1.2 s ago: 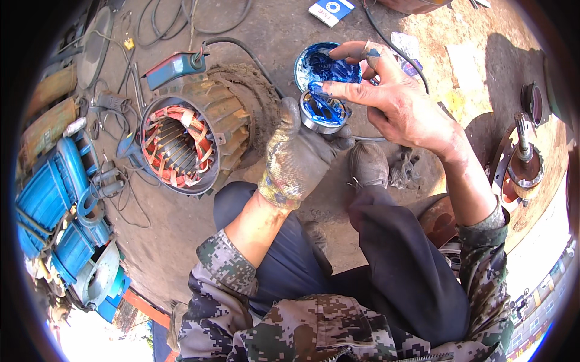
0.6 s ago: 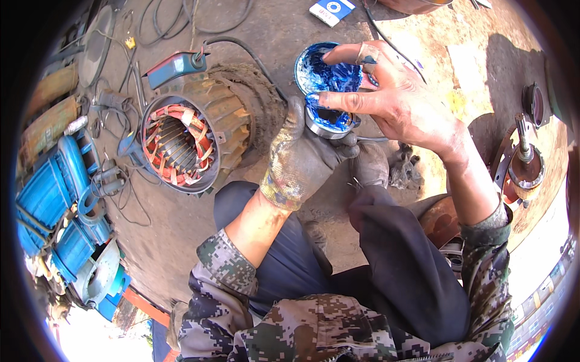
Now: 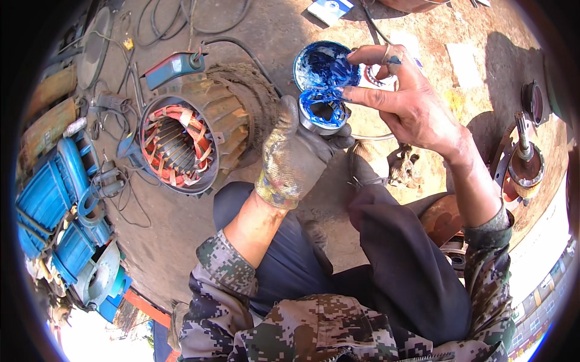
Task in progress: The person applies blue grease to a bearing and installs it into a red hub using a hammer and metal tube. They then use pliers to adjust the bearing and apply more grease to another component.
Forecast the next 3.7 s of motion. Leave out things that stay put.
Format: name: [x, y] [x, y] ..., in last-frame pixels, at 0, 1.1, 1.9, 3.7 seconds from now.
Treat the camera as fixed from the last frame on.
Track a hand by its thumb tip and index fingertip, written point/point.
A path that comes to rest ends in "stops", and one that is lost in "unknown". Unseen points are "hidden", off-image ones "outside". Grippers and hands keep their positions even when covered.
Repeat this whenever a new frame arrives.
right hand: [376, 100]/[343, 97] [386, 116]/[337, 99] [382, 127]/[339, 102] [388, 109]/[353, 101]

